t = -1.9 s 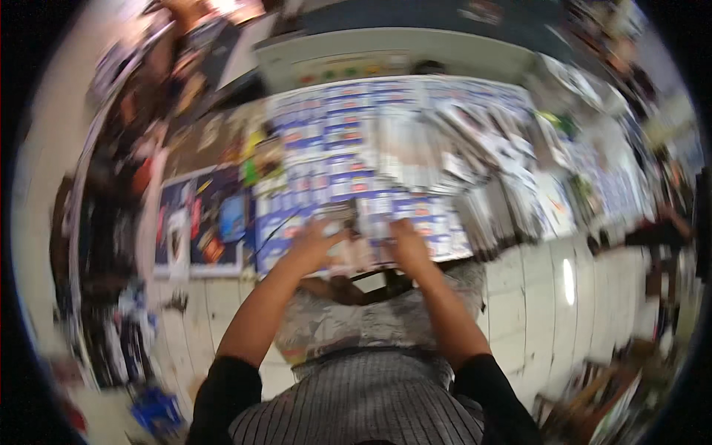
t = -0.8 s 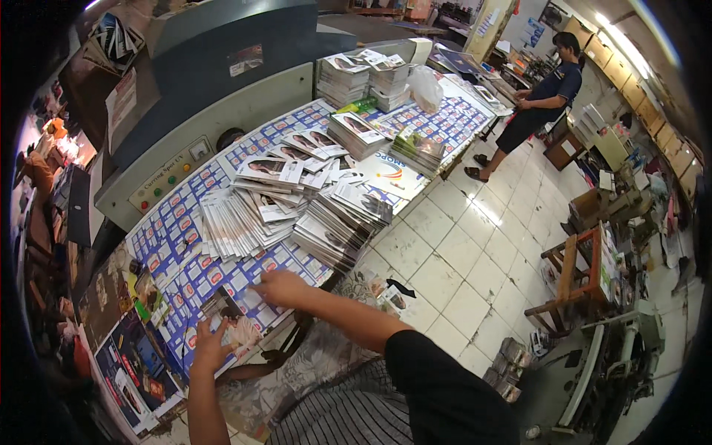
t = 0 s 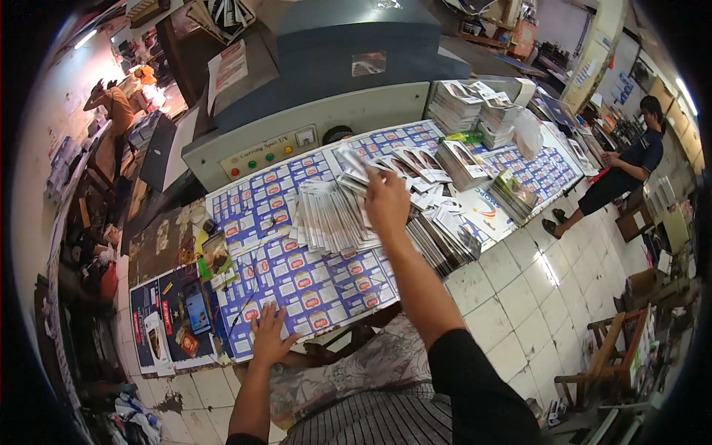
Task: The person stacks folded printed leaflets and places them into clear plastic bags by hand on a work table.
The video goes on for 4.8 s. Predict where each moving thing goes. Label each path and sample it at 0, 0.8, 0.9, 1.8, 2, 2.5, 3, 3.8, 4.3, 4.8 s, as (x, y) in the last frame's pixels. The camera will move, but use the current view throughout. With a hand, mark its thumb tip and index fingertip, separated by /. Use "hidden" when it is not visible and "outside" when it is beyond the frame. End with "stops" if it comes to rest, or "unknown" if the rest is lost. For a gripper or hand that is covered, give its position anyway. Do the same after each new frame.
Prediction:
bundle of folded printed leaflets: (363, 170) (377, 184) stops
bundle of folded printed leaflets: hidden (417, 253) (381, 268) (311, 314) (309, 310) (299, 321) (301, 330) (303, 314) (294, 316) (310, 317)
left hand: (300, 333)/(281, 307) (297, 327)/(283, 305) (301, 319)/(293, 301) (298, 319)/(305, 307) (304, 323)/(306, 308) (294, 321)/(293, 306) (287, 328)/(305, 311) (276, 321)/(283, 304) (280, 322)/(284, 310) (279, 323)/(300, 308)
right hand: (372, 187)/(368, 172) (429, 255)/(429, 240) (395, 270)/(396, 251) (318, 345)/(316, 310) (317, 339)/(315, 308) (319, 325)/(318, 319) (317, 339)/(313, 327) (319, 327)/(318, 314) (314, 326)/(314, 313) (324, 310)/(326, 306)

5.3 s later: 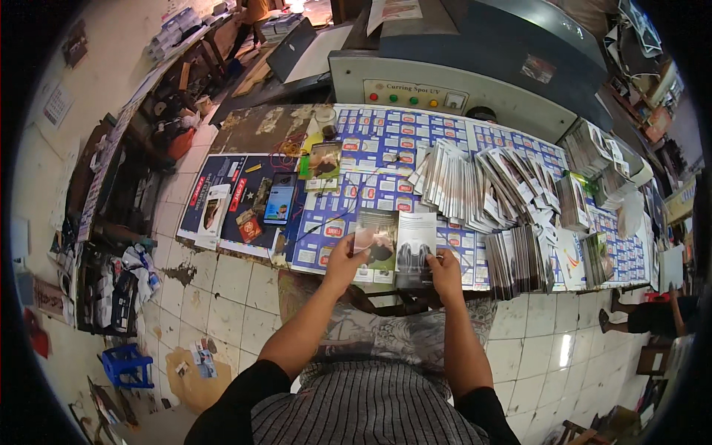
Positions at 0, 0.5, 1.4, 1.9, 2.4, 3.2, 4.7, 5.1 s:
bundle of folded printed leaflets: (395, 247) (397, 241) (378, 240) (373, 240) (372, 240) (373, 240) (378, 244) (379, 241)
left hand: (368, 249)/(362, 232) (383, 263)/(398, 247) (358, 249)/(361, 234) (360, 256)/(361, 231) (360, 264)/(361, 232) (361, 266)/(365, 235) (355, 263)/(372, 235) (356, 265)/(364, 241)
right hand: (427, 252)/(429, 251) (429, 246)/(429, 245) (376, 262)/(381, 239) (373, 257)/(375, 238) (372, 257)/(374, 238) (381, 254)/(384, 232) (434, 261)/(435, 240) (381, 244)/(390, 236)

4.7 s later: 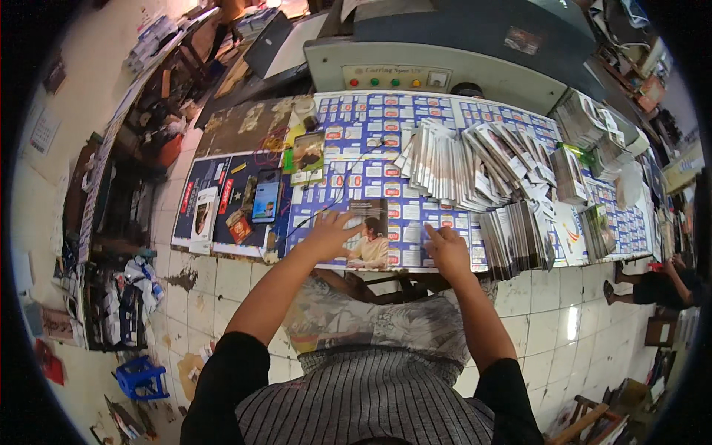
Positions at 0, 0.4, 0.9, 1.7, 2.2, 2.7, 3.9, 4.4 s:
bundle of folded printed leaflets: (368, 234) (366, 231) (502, 151) (498, 155) stops
bundle of folded printed leaflets: hidden hidden hidden (463, 235) (388, 246) (387, 242) (399, 240) (392, 239)
left hand: (348, 255)/(363, 224) (350, 256)/(356, 231) (356, 253)/(354, 229) (377, 252)/(375, 230) (375, 250)/(392, 239) (368, 247)/(390, 234) (375, 259)/(394, 241) (372, 245)/(381, 239)
right hand: (428, 246)/(428, 224) (373, 233)/(381, 223) (507, 167)/(507, 150) (465, 249)/(471, 232) (384, 280)/(400, 245) (386, 275)/(400, 240) (402, 267)/(408, 254) (410, 258)/(434, 232)

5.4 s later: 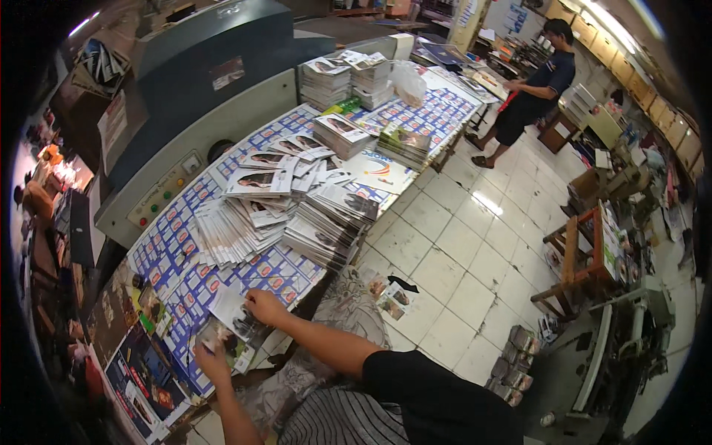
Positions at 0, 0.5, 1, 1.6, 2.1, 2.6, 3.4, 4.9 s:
left hand: (213, 341)/(200, 334) (248, 338)/(237, 319) (251, 334)/(239, 313) (230, 334)/(212, 318) (245, 351)/(224, 324) (246, 353)/(222, 325) (248, 352)/(227, 317) (244, 358)/(229, 330)
right hand: (244, 301)/(247, 297) (250, 283)/(251, 294) (249, 315)/(239, 302) (243, 333)/(231, 318) (243, 334)/(229, 318) unknown

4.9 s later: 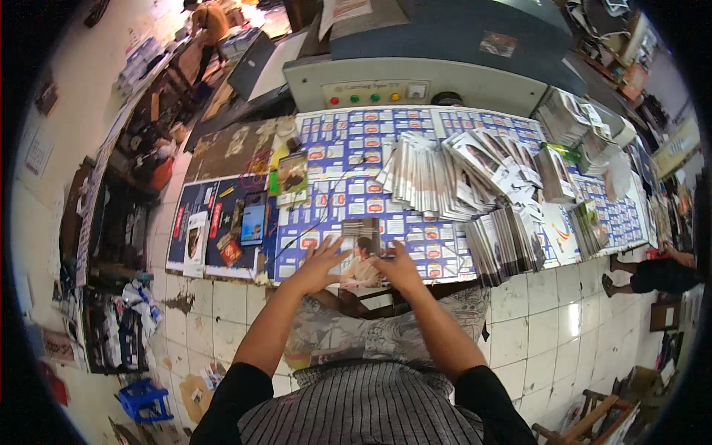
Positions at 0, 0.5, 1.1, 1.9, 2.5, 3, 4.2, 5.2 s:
bundle of folded printed leaflets: (360, 253) (496, 144) (482, 164) stops
bundle of folded printed leaflets: hidden hidden (515, 233) (368, 257) (374, 254) (367, 252) (377, 248) (361, 248)
right hand: (372, 259)/(394, 239) (499, 168)/(500, 151) (520, 244)/(527, 238) (364, 291)/(370, 260) (395, 269)/(404, 247) (384, 276)/(386, 259) (407, 248)/(412, 242) (373, 258)/(371, 238)

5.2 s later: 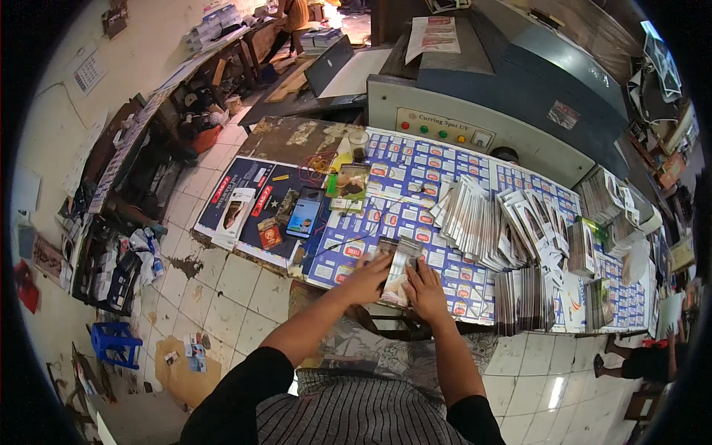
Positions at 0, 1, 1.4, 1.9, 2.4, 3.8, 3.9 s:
right hand: (406, 283)/(409, 264) (401, 286)/(405, 264) (402, 285)/(407, 263) (403, 283)/(408, 263) (403, 283)/(408, 262) (440, 259)/(446, 242) (433, 274)/(433, 256)

